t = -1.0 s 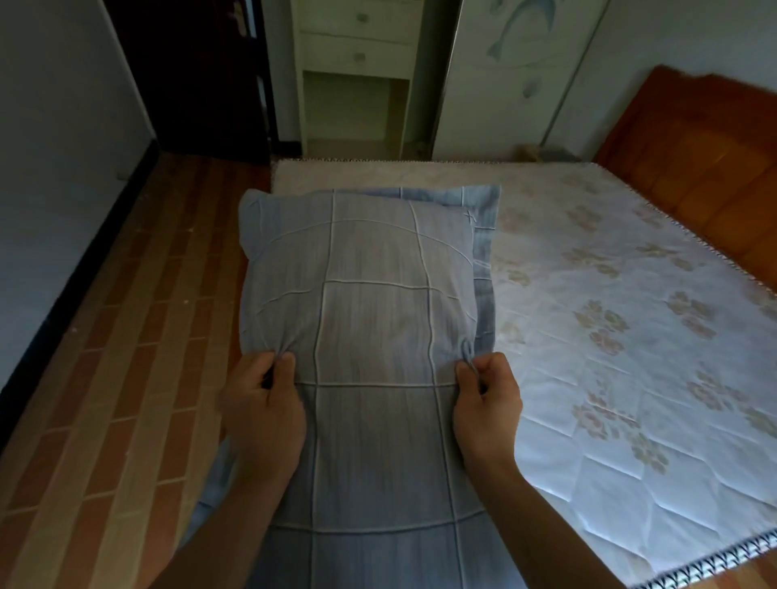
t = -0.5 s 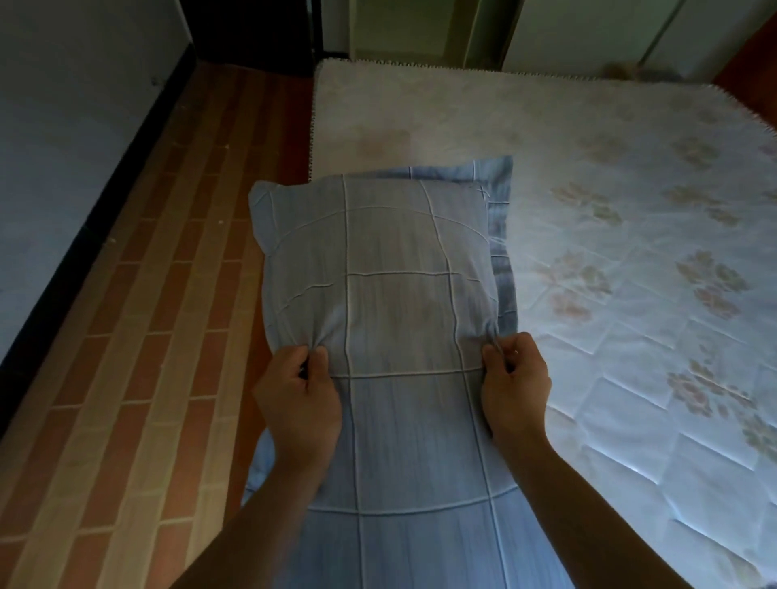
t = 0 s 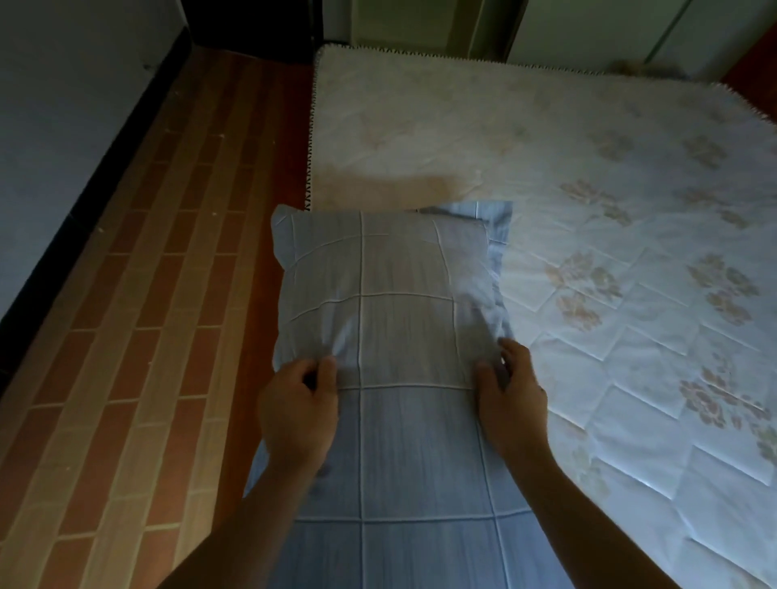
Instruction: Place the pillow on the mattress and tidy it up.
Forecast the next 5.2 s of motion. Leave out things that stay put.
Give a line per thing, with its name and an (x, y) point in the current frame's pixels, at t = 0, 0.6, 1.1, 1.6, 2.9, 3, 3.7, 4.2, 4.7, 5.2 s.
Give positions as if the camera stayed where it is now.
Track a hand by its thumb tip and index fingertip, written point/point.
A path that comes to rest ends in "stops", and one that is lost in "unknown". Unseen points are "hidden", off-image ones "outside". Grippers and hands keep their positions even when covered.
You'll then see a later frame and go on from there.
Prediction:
blue-gray checked pillow: (407, 407) (391, 401) (406, 403) (409, 479) (416, 490) (409, 456) (373, 408) (396, 364) (386, 328) (381, 343)
left hand: (330, 355)/(331, 379) (370, 371)/(344, 336) (354, 364)/(321, 325) (337, 438)/(308, 390) (349, 482)/(314, 421) (334, 448)/(317, 392) (289, 312)/(310, 297) (367, 206)/(373, 207) (398, 209)/(406, 205) (390, 226)/(380, 236)
right hand: (482, 361)/(497, 337) (410, 371)/(433, 333) (450, 375)/(468, 334) (459, 442)/(490, 397) (497, 472)/(540, 449) (448, 437)/(502, 414) (339, 348)/(411, 330) (390, 273)/(450, 280) (418, 269)/(449, 292) (427, 290)/(430, 289)

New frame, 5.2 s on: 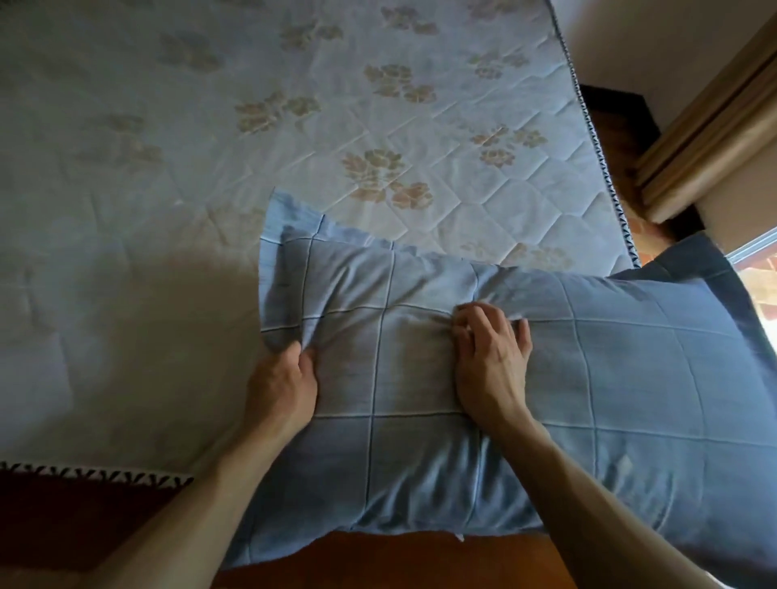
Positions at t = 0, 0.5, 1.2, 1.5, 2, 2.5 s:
blue-gray checked pillow: (522, 401) (528, 421) (484, 369) (487, 372) (497, 369) (501, 375)
left hand: (304, 349)/(305, 367) (291, 321)/(288, 352) (308, 251)/(292, 259) (346, 271)/(317, 255) (335, 256)/(309, 245) (397, 274)/(371, 257)
right hand: (460, 329)/(451, 325) (470, 340)/(457, 339) (485, 281)/(511, 263) (485, 288)/(511, 262) (512, 272)/(537, 252) (536, 296)/(556, 279)

